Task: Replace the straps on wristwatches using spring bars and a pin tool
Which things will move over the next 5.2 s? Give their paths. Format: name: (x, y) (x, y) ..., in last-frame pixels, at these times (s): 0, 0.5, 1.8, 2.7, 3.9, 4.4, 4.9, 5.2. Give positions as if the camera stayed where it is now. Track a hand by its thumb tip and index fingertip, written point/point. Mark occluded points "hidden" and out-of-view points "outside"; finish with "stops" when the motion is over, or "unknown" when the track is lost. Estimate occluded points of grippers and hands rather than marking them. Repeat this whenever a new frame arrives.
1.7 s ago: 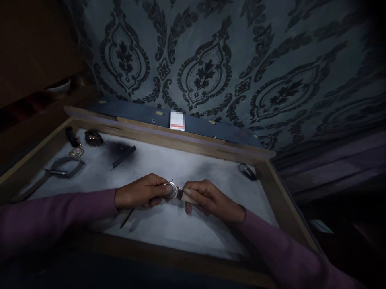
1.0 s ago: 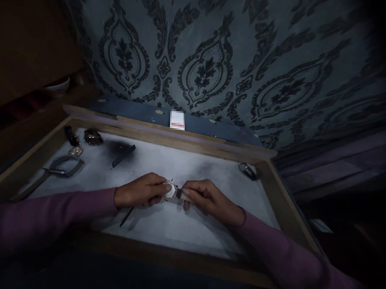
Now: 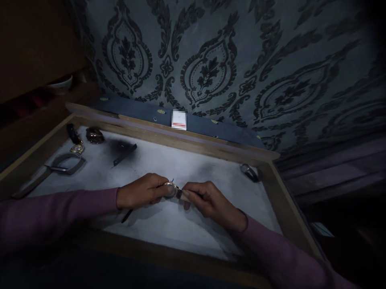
round rose-gold wristwatch: (171, 190) (170, 191) (170, 196) (167, 191) (177, 208) (177, 196) (173, 191) (174, 191)
dark leather strap half with buckle: (184, 196) (182, 197) (181, 201) (180, 197) (191, 211) (192, 200) (187, 196) (189, 197)
left hand: (178, 187)/(162, 199) (175, 189)/(162, 199) (179, 193)/(166, 203) (175, 193)/(164, 199) (181, 205)/(176, 217) (184, 195)/(175, 204) (184, 194)/(170, 200) (185, 190)/(170, 198)
right hand: (181, 191)/(184, 207) (182, 192)/(186, 205) (185, 197)/(192, 213) (181, 192)/(186, 207) (191, 202)/(192, 218) (193, 192)/(196, 209) (189, 192)/(187, 205) (191, 192)/(190, 206)

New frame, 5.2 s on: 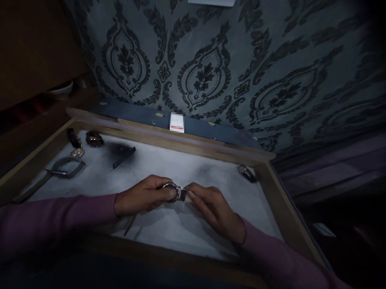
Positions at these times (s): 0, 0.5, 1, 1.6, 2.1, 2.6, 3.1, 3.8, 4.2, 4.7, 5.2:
round rose-gold wristwatch: (171, 192) (170, 191) (171, 191) (170, 191) (169, 191) (169, 193) (168, 192) (171, 199) (174, 204) (176, 203) (169, 195)
dark leather strap half with buckle: (186, 197) (186, 198) (186, 198) (185, 197) (184, 197) (184, 199) (183, 200) (188, 205) (190, 211) (189, 208) (181, 199)
left hand: (181, 190)/(167, 199) (179, 189)/(166, 198) (180, 189)/(167, 198) (180, 188)/(169, 198) (181, 190)/(170, 199) (180, 192)/(170, 200) (176, 194)/(163, 201) (182, 197)/(172, 207) (181, 202)/(174, 214) (183, 202)/(176, 212) (181, 196)/(164, 203)
right hand: (187, 192)/(187, 206) (187, 192)/(184, 208) (187, 194)/(177, 203) (185, 194)/(176, 202) (185, 193)/(175, 202) (184, 194)/(178, 207) (182, 194)/(188, 210) (185, 197)/(186, 211) (188, 200)/(187, 216) (189, 201)/(188, 217) (186, 198)/(191, 212)

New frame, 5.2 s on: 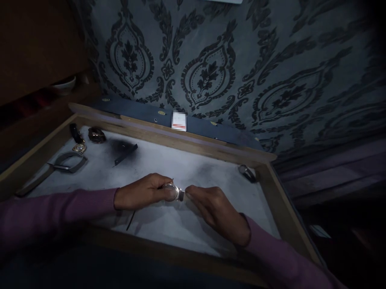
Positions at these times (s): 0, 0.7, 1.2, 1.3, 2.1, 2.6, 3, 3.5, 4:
dark leather strap half with buckle: (183, 197) (188, 195) (188, 189) (188, 188) (184, 192) (184, 194) (184, 196) (183, 199) (183, 203)
left hand: (183, 193)/(166, 200) (177, 204)/(176, 187) (177, 192)/(176, 190) (178, 192)/(176, 193) (183, 187)/(172, 198) (182, 186)/(170, 199) (181, 187)/(170, 199) (181, 191)/(169, 200) (180, 195)/(166, 203)
right hand: (188, 195)/(192, 210) (187, 187)/(193, 203) (187, 181)/(193, 196) (188, 179)/(193, 196) (188, 189)/(182, 199) (186, 191)/(182, 205) (185, 192)/(183, 210) (184, 194)/(183, 210) (182, 196)/(188, 213)

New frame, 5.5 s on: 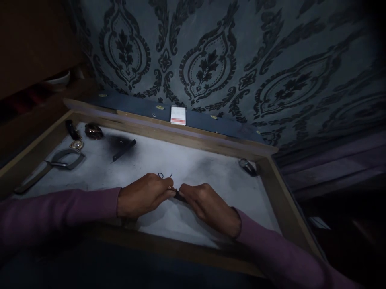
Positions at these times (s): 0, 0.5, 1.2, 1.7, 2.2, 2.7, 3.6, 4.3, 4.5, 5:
dark leather strap half with buckle: (182, 197) (181, 193) (182, 192) (184, 187) (183, 188) (180, 189) hidden hidden hidden hidden
left hand: (175, 190)/(167, 198) (176, 185)/(165, 195) (177, 186)/(165, 195) (176, 188)/(165, 195) (176, 187)/(165, 194) (175, 183)/(165, 191) (179, 185)/(170, 195) (181, 183)/(171, 193) (181, 191)/(169, 201) (182, 194)/(178, 188)
right hand: (181, 191)/(186, 206) (182, 188)/(189, 203) (180, 185)/(190, 200) (182, 180)/(193, 195) (182, 181)/(191, 195) (180, 185)/(185, 198) (177, 182)/(180, 194) (180, 178)/(186, 190) (186, 171)/(192, 184) (179, 179)/(183, 191)

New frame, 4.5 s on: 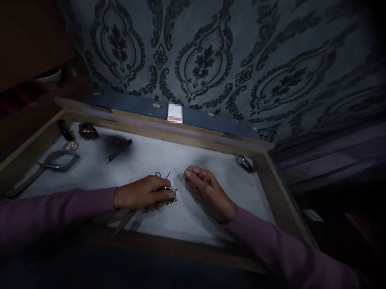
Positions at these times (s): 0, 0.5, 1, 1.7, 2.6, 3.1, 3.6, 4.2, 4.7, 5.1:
round rose-gold wristwatch: (170, 195) (169, 183) (168, 182) (166, 181) (166, 181) (175, 179) (177, 179) (177, 179) (173, 178) (164, 180)
dark leather strap half with buckle: hidden hidden hidden (197, 179) (198, 176) (205, 177) (202, 178) (203, 179) (209, 181) (209, 181)
left hand: (177, 190)/(166, 200) (179, 193)/(174, 187) (177, 193)/(173, 187) (172, 188)/(171, 186) (175, 180)/(176, 174) (179, 185)/(194, 169) (180, 186)/(196, 172) (181, 186)/(196, 173) (181, 186)/(180, 178) (170, 187)/(163, 188)
right hand: (182, 170)/(189, 182) (176, 178)/(179, 190) (177, 175)/(177, 189) (196, 174)/(196, 178) (199, 171)/(194, 171) (215, 177)/(203, 176) (211, 181)/(200, 180) (211, 180)/(200, 180) (220, 175)/(210, 165) (218, 193)/(205, 192)

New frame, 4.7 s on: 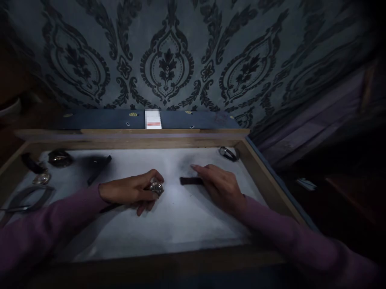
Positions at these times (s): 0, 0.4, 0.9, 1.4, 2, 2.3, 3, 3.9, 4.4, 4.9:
round rose-gold wristwatch: (156, 188) (144, 194) (146, 204) (143, 193) (161, 170) (147, 183) (138, 213) (116, 180) (114, 190) (120, 195)
thin metal pin tool: hidden hidden hidden hidden hidden hidden (153, 197) (175, 158) (146, 173) (139, 186)
left hand: (163, 196)/(164, 186) (152, 200)/(146, 202) (148, 213)/(146, 207) (128, 170)/(139, 191) (88, 160)/(137, 165) (141, 181)/(152, 174) (149, 210)/(149, 203) (126, 179)/(124, 180) (123, 195)/(124, 194) (129, 204)/(129, 202)
right hand: (201, 174)/(189, 166) (202, 193)/(190, 194) (150, 199)/(149, 199) (142, 189)/(149, 198) (163, 167)/(162, 168) (150, 176)/(154, 185) (130, 201)/(128, 195) (164, 158)/(169, 141) (144, 179)/(148, 182) (139, 189)/(138, 193)

